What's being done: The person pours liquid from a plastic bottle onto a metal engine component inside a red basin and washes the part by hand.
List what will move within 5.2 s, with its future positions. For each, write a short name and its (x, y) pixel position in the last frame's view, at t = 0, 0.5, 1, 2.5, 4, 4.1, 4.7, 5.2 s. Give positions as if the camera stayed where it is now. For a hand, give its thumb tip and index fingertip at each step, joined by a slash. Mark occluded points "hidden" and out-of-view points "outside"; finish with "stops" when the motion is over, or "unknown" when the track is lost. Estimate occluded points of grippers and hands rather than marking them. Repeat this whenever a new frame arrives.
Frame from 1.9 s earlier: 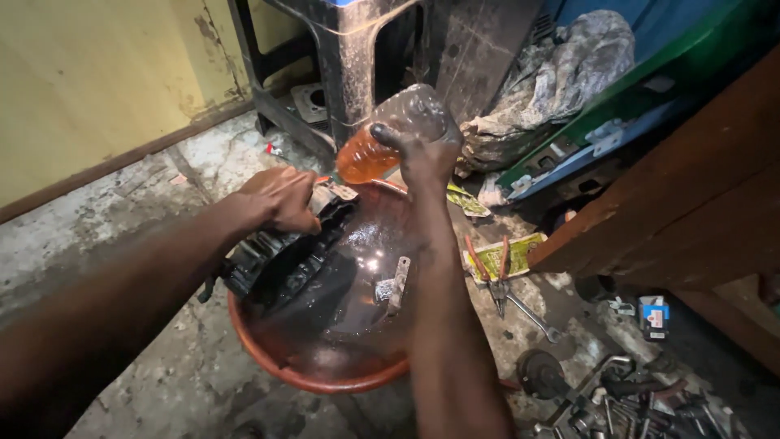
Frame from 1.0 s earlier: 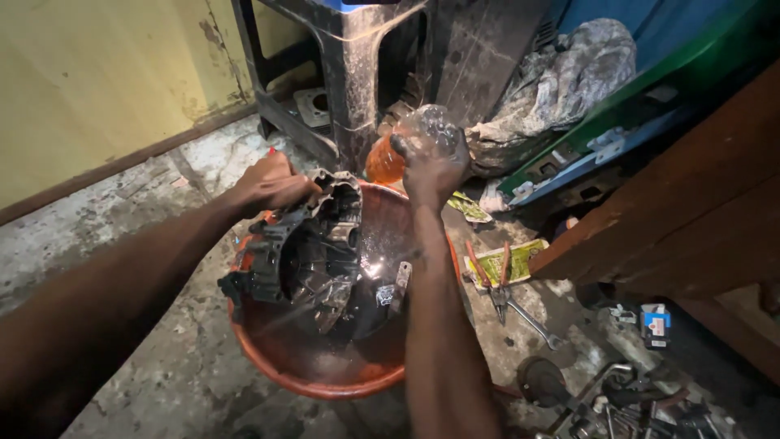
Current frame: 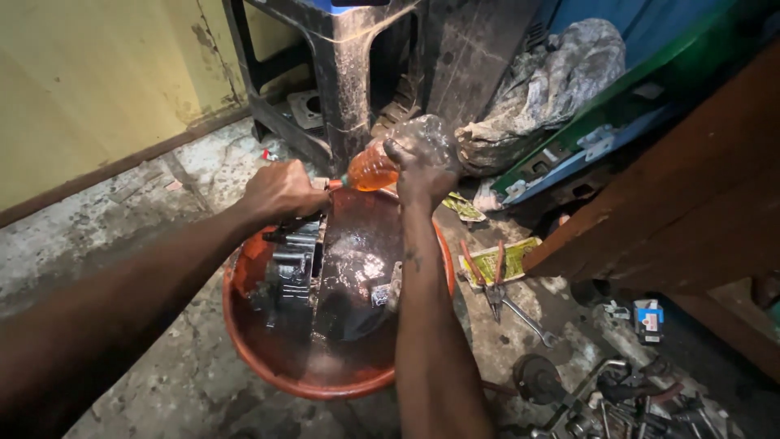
clear plastic bottle of orange liquid: (400, 155) (411, 156) (405, 156) (387, 145) (379, 118) (371, 122) (373, 119) (363, 123)
left hand: (324, 195)/(294, 203) (318, 206)/(286, 206) (318, 208)/(288, 207) (312, 197)/(296, 207) (323, 204)/(292, 189) (326, 206)/(295, 184) (327, 214)/(297, 207) (323, 210)/(292, 206)
right hand: (399, 147)/(434, 128) (416, 155)/(448, 149) (413, 162)/(442, 144) (394, 142)/(428, 115) (357, 115)/(389, 91) (350, 118)/(379, 90) (358, 114)/(388, 87) (349, 125)/(387, 96)

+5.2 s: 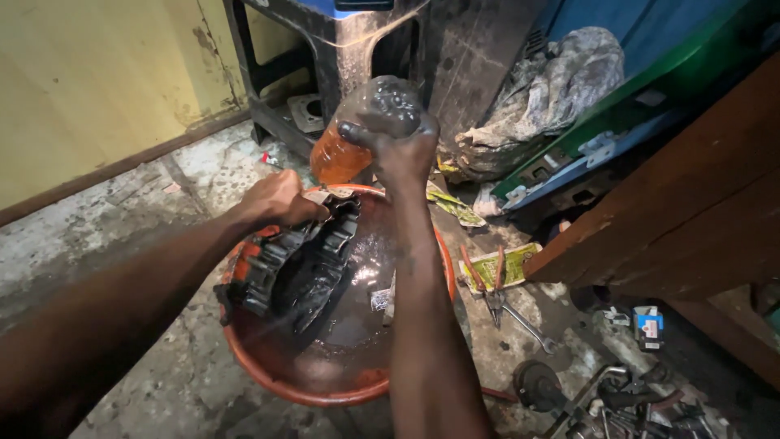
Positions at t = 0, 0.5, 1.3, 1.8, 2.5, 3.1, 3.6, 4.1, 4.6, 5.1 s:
clear plastic bottle of orange liquid: (366, 129) (394, 141) (374, 139) (373, 140) (426, 184) (388, 156) (382, 162) (368, 171) (355, 166) (350, 164)
metal engine crankcase half: (295, 262) (296, 250) (326, 251) (314, 244) (296, 237) (324, 230) (332, 229) (330, 223) (324, 214) (331, 202)
left hand: (324, 215)/(294, 210) (297, 200)/(277, 216) (296, 198)/(298, 213) (305, 184)/(298, 205) (309, 185)/(291, 197) (273, 188)/(277, 206) (277, 198)/(282, 212) (273, 199)/(281, 203) (271, 196)/(278, 201) (282, 176)/(280, 189)
right hand: (352, 131)/(389, 103) (404, 131)/(425, 108) (361, 134)/(392, 109) (360, 133)/(385, 113) (439, 181)/(445, 169) (404, 153)/(411, 133) (406, 146)/(405, 136) (390, 157)/(390, 140) (375, 151)/(378, 131) (364, 145)/(366, 128)

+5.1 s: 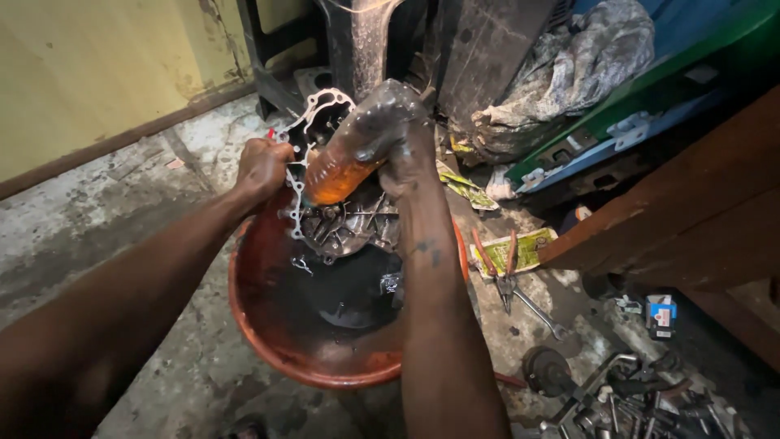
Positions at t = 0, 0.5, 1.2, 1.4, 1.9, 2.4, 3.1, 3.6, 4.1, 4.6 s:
clear plastic bottle of orange liquid: (363, 144) (369, 153) (363, 165) (362, 166) (373, 162) (377, 163) (388, 153) (381, 143) (380, 140) (411, 146)
metal engine crankcase half: (339, 183) (334, 176) (328, 167) (325, 165) (326, 167) (324, 169) (322, 175) (337, 202) (330, 196) (282, 220)
left hand: (288, 154)/(285, 168) (290, 146)/(281, 163) (281, 138)/(271, 157) (281, 133)/(270, 156) (285, 137)/(274, 155) (283, 136)/(272, 155) (281, 140)/(271, 157) (278, 169)/(286, 175) (275, 160)/(282, 173) (338, 167)/(309, 159)
right hand: (379, 123)/(380, 104) (378, 142)/(374, 121) (375, 141)/(365, 134) (379, 145)/(367, 137) (400, 139)/(407, 135) (401, 141)/(387, 139) (402, 141)/(403, 126) (411, 119)/(407, 108) (399, 122)/(393, 113) (441, 128)/(436, 120)

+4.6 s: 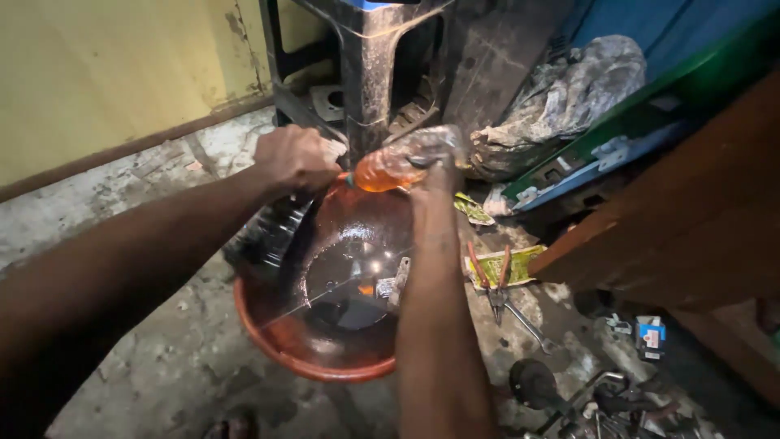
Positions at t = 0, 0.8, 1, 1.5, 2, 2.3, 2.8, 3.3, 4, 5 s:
clear plastic bottle of orange liquid: (408, 160) (413, 152) (400, 133) (391, 126) (386, 129) (382, 133) (388, 129) (387, 117) (385, 125) (415, 150)
metal engine crankcase half: (280, 219) (306, 221) (304, 215) (314, 205) (315, 209) (314, 211) (319, 222) (317, 226) (311, 231) (280, 223)
left hand: (335, 173)/(309, 165) (295, 162)/(285, 185) (285, 160)/(280, 172) (275, 166)/(286, 181) (284, 168)/(284, 181) (290, 170)/(288, 178) (299, 168)/(289, 186) (302, 166)/(289, 184) (310, 169)/(290, 186) (336, 164)/(312, 159)
right hand: (437, 145)/(433, 137) (455, 136)/(451, 127) (449, 108)/(439, 105) (432, 114)/(430, 109) (417, 114)/(417, 110) (409, 132)/(409, 128) (417, 118)/(419, 108) (423, 102)/(424, 96) (421, 106)/(420, 100) (457, 145)/(448, 136)

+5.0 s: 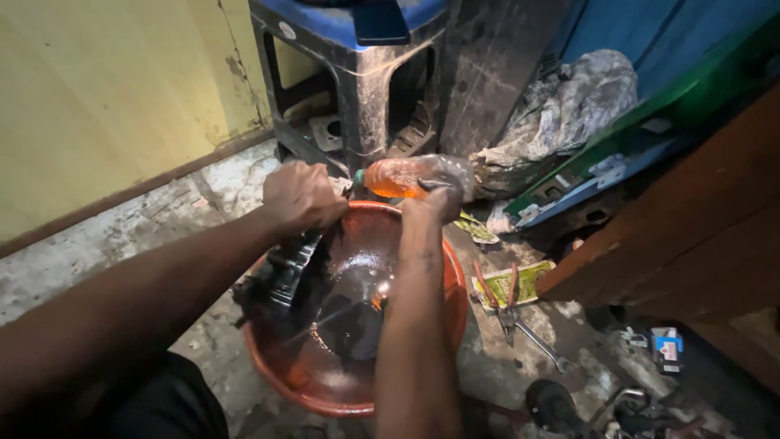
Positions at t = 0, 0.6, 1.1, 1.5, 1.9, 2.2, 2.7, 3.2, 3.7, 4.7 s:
clear plastic bottle of orange liquid: (416, 178) (449, 193) (395, 178) (384, 183) (378, 188) (375, 182) (379, 186) (380, 187) (378, 190) (386, 190)
metal engine crankcase half: (288, 262) (304, 247) (310, 247) (303, 240) (303, 235) (307, 228) (307, 231) (313, 234) (317, 250) (309, 244)
left hand: (339, 202)/(316, 197) (334, 188)/(301, 197) (295, 189)/(287, 210) (291, 199)/(279, 208) (307, 188)/(277, 200) (307, 186)/(280, 201) (312, 189)/(280, 200) (296, 187)/(285, 207) (292, 197)/(280, 216) (298, 191)/(286, 207)
right hand: (456, 171)/(447, 162) (498, 190)/(486, 180) (435, 167)/(431, 158) (430, 157)/(420, 154) (411, 154)/(400, 154) (404, 150)/(393, 147) (404, 153)/(395, 151) (415, 152)/(407, 148) (419, 151)/(410, 150) (423, 168)/(417, 159)

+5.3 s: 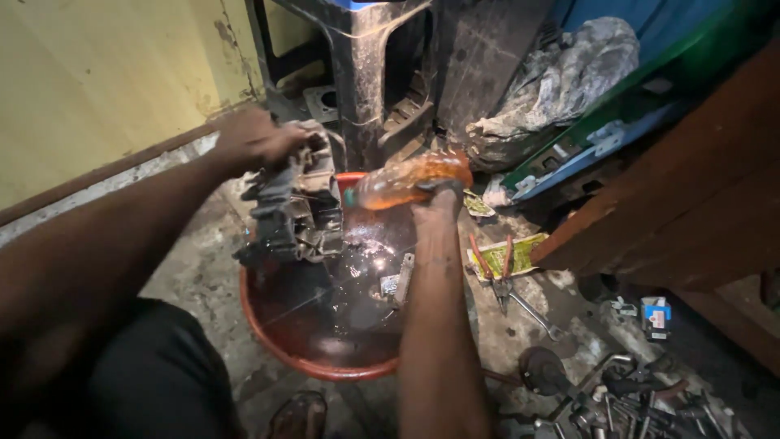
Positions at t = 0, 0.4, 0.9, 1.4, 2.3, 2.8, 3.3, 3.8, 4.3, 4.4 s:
clear plastic bottle of orange liquid: (409, 180) (380, 160) (365, 169) (366, 169) (361, 170) (359, 176) (388, 167) (389, 165) (375, 167) (384, 163)
left hand: (298, 150)/(288, 159) (273, 142)/(261, 165) (280, 143)/(261, 169) (279, 141)/(269, 166) (283, 154)/(273, 169) (304, 137)/(275, 154) (318, 125)/(279, 140) (297, 137)/(268, 151) (287, 141)/(269, 165) (288, 141)/(267, 163)
right hand: (451, 161)/(442, 154) (417, 134)/(406, 132) (403, 139)/(393, 137) (408, 142)/(396, 139) (391, 147)/(383, 144) (399, 148)/(386, 147) (421, 132)/(417, 132) (430, 138)/(423, 138) (411, 141)/(409, 137) (417, 140)/(416, 138)

